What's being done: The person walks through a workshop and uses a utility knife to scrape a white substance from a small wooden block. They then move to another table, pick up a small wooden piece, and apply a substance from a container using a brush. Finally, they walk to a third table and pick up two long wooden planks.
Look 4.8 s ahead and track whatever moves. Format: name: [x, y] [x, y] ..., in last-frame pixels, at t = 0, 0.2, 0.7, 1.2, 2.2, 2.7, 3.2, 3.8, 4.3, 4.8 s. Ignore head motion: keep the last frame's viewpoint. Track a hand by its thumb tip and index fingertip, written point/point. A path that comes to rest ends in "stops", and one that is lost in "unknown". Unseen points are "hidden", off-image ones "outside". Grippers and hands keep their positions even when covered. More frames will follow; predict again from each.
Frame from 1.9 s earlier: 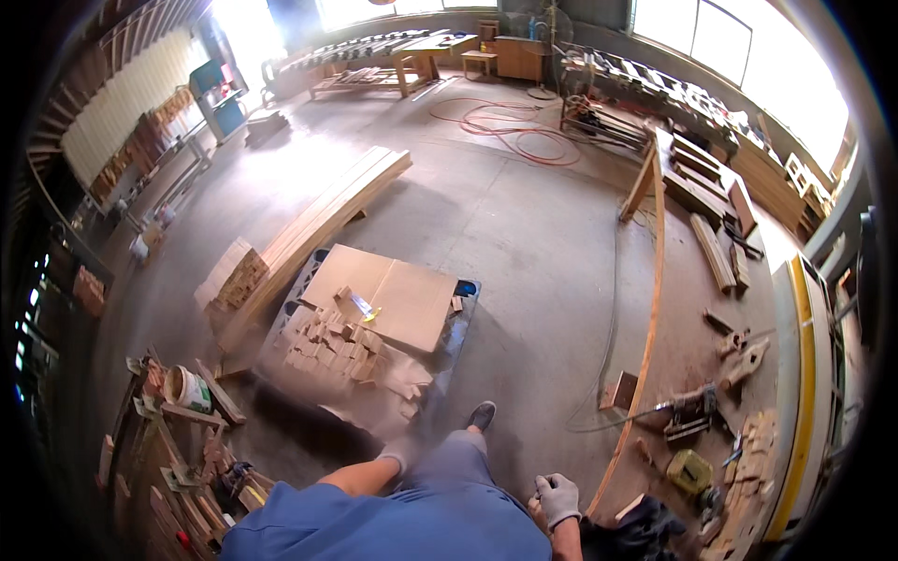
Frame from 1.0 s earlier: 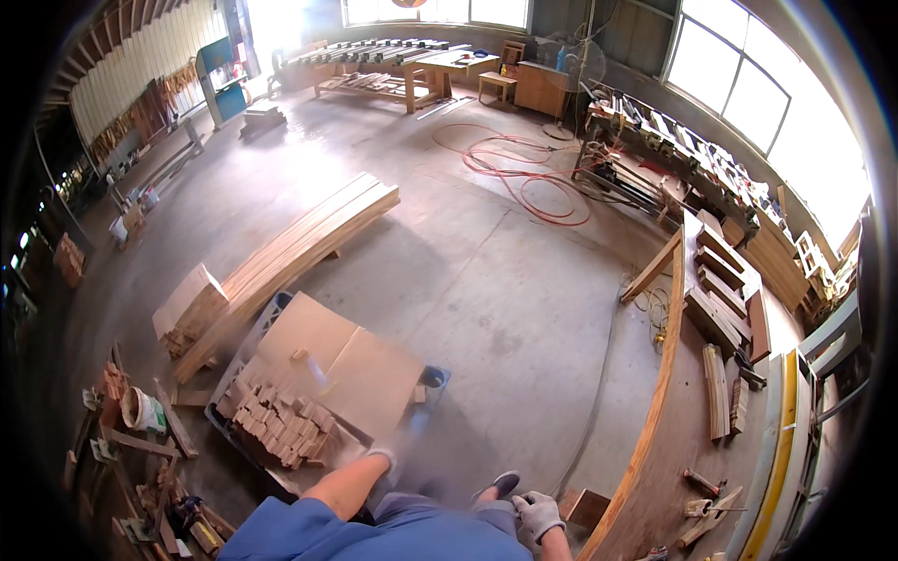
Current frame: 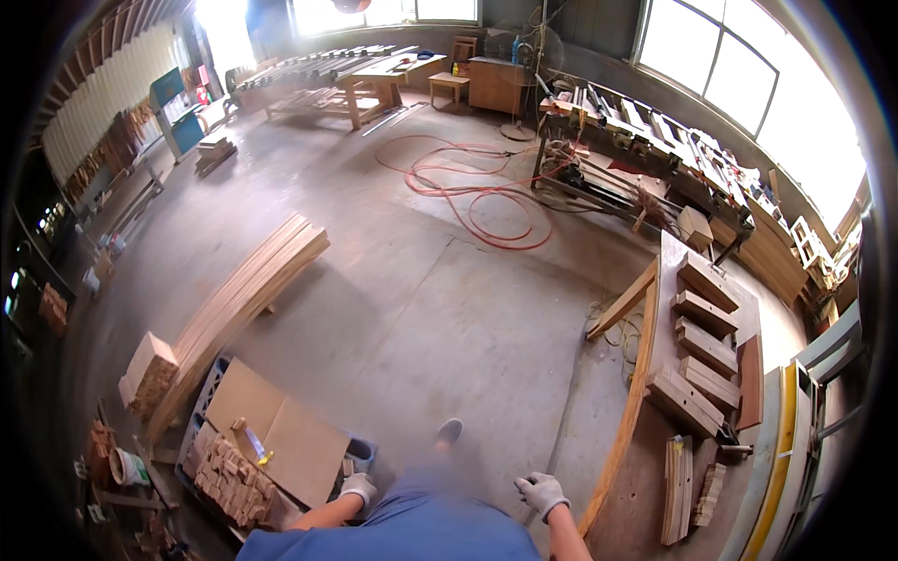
left hand: [372, 488]/[371, 484] [391, 443]/[391, 437] [442, 378]/[444, 372] [439, 399]/[442, 392] [579, 367]/[578, 364] [629, 391]/[631, 372] [633, 392]/[632, 371] [628, 393]/[624, 374] stops
right hand: [518, 479]/[522, 487] [539, 473]/[541, 482] [548, 464]/[551, 470] [579, 503]/[591, 509] [578, 495]/[595, 514] [568, 487]/[591, 511] stops

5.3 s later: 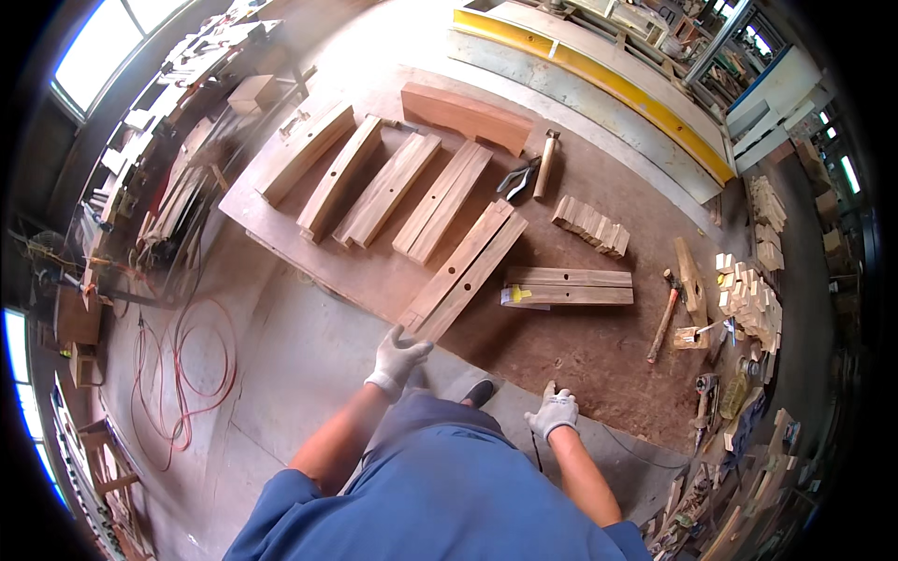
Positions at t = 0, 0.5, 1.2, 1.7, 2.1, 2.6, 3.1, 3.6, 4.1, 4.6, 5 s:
long wooden plank with yellow tape and paper label: [568, 296] [568, 296] [568, 296] [568, 296] [568, 296] [568, 296] [568, 296] [568, 296] [563, 298] [555, 316] [601, 340]
long wooden plank with a drilled hole: [570, 278] [570, 278] [570, 278] [570, 278] [570, 278] [570, 278] [570, 278] [570, 278] [565, 280] [570, 304] [616, 343]
pair of thick wooden pieces with drilled holes: [464, 272] [464, 272] [464, 272] [466, 256] [451, 238] [441, 244] stops
left hand: [428, 343]/[402, 328] [426, 344]/[390, 323] [443, 333]/[430, 284] [422, 313]/[426, 272] [407, 288]/[411, 247] [450, 367]/[446, 333] [467, 357]/[459, 346] [731, 520]/[734, 492] [787, 435]/[780, 420] [547, 377]/[539, 370] [586, 355]/[579, 367]
right hand: [526, 418]/[555, 384] [525, 416]/[554, 384] [526, 418]/[557, 384] [525, 419]/[555, 385] [526, 418]/[554, 384] [525, 414]/[546, 383] [529, 410]/[544, 387] [551, 375]/[563, 365] [582, 306]/[587, 268] [575, 351]/[591, 328] [583, 361]/[592, 371]

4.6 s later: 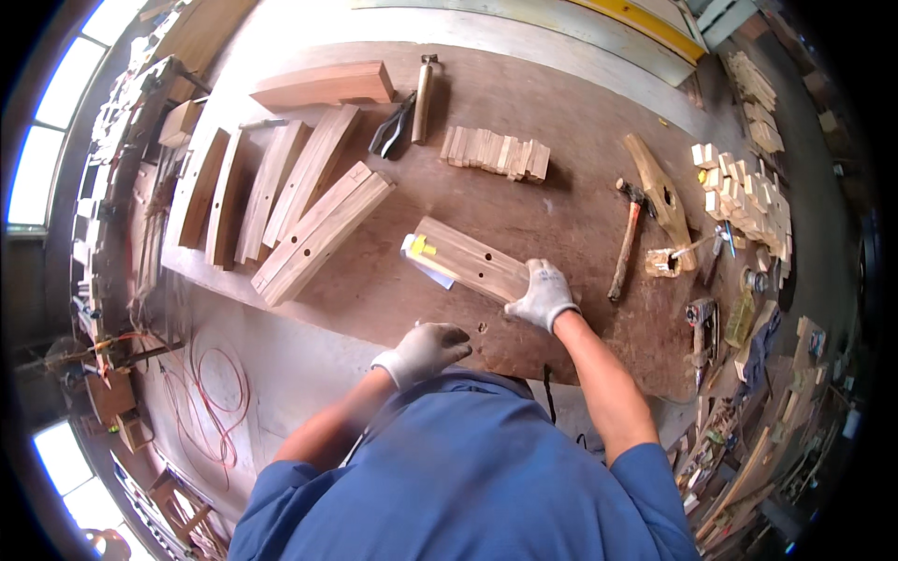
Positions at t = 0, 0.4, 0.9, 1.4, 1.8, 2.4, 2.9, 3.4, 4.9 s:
long wooden plank with yellow tape and paper label: [473, 272] [533, 291] [520, 281] [505, 270] [508, 275] [498, 275] [501, 272] [502, 271] [540, 231]
long wooden plank with a drilled hole: [484, 255] [550, 293] [539, 294] [568, 290] [567, 286] [561, 300] [601, 313] [592, 307] [574, 290]
left hand: [468, 349]/[464, 338] [516, 313]/[521, 321] [505, 308]/[508, 314] [485, 279]/[501, 306] [499, 298]/[509, 313] [480, 299]/[486, 311] [481, 298]/[488, 314] [479, 285]/[496, 308] [509, 256]/[502, 278]
right hand: [512, 304]/[530, 270] [520, 315]/[543, 320] [522, 319]/[524, 318] [539, 327]/[562, 325] [531, 334]/[558, 328] [515, 364]/[541, 367] [590, 374]/[558, 351] [582, 372]/[552, 352] [534, 347]/[526, 346]

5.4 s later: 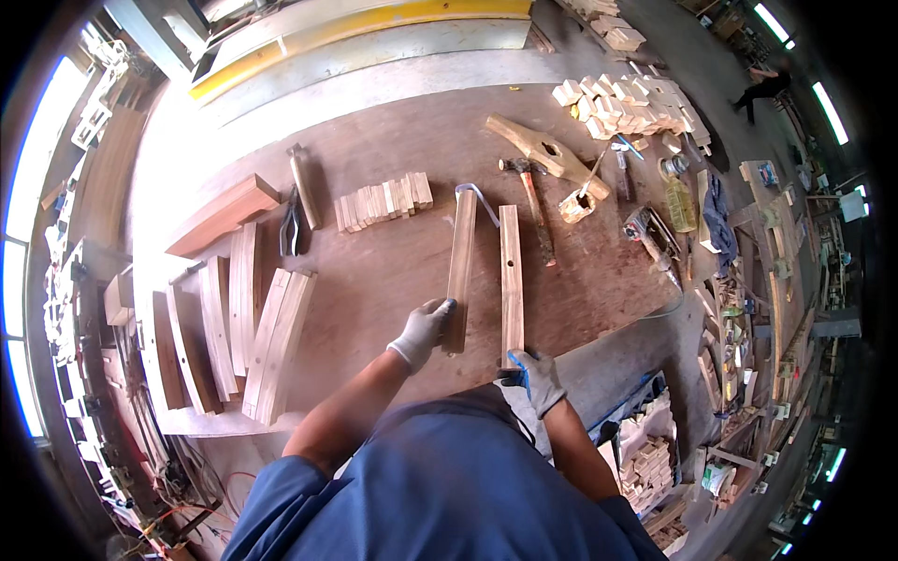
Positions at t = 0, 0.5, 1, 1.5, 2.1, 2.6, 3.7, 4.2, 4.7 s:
long wooden plank with yellow tape and paper label: [460, 269] [457, 268] [459, 269] [480, 271] [487, 255] [473, 247] [462, 164] [462, 164] [475, 228]
long wooden plank with a drilled hole: [511, 285] [507, 288] [502, 278] [504, 272] [505, 253] [489, 240] [473, 151] [473, 151] [494, 220]
row of small wooden blocks: [383, 202] [383, 202] [383, 202] [383, 202] [383, 202] [383, 202] [374, 169] [372, 162] [372, 162]
left hand: [451, 302]/[455, 304] [465, 317]/[453, 304] [454, 308]/[465, 309] [484, 331]/[485, 325] [462, 347]/[458, 336] [375, 261]/[354, 256] [354, 203]/[342, 200] [365, 266]/[345, 246] [388, 332]/[368, 300]
right hand: [514, 351]/[508, 351] [520, 368]/[517, 366] [506, 349]/[519, 353] [509, 341]/[528, 328] [488, 328]/[530, 296] [496, 317]/[533, 277] [398, 190]/[408, 178] [477, 306]/[518, 261] [490, 311]/[530, 276]

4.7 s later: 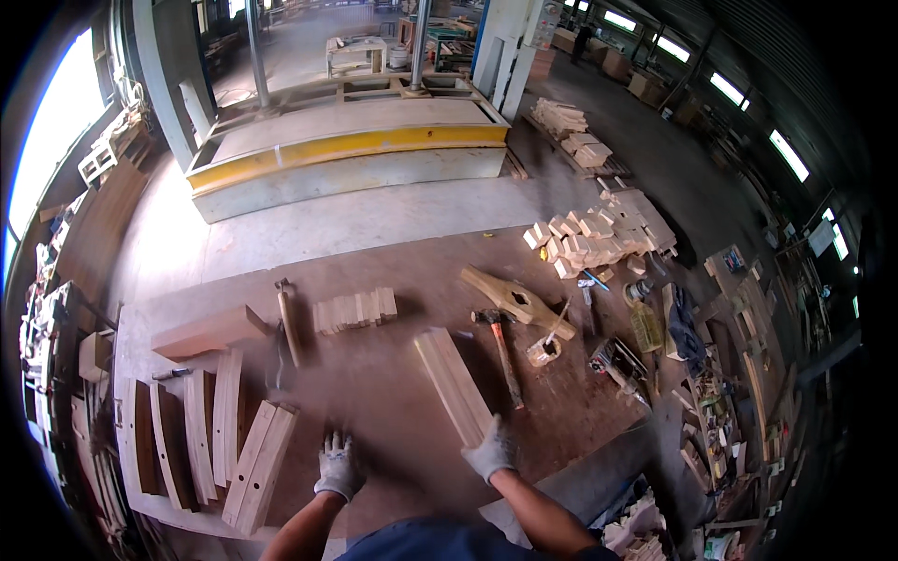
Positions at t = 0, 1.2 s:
right hand: [462, 448]/[500, 415] [475, 447]/[482, 438]

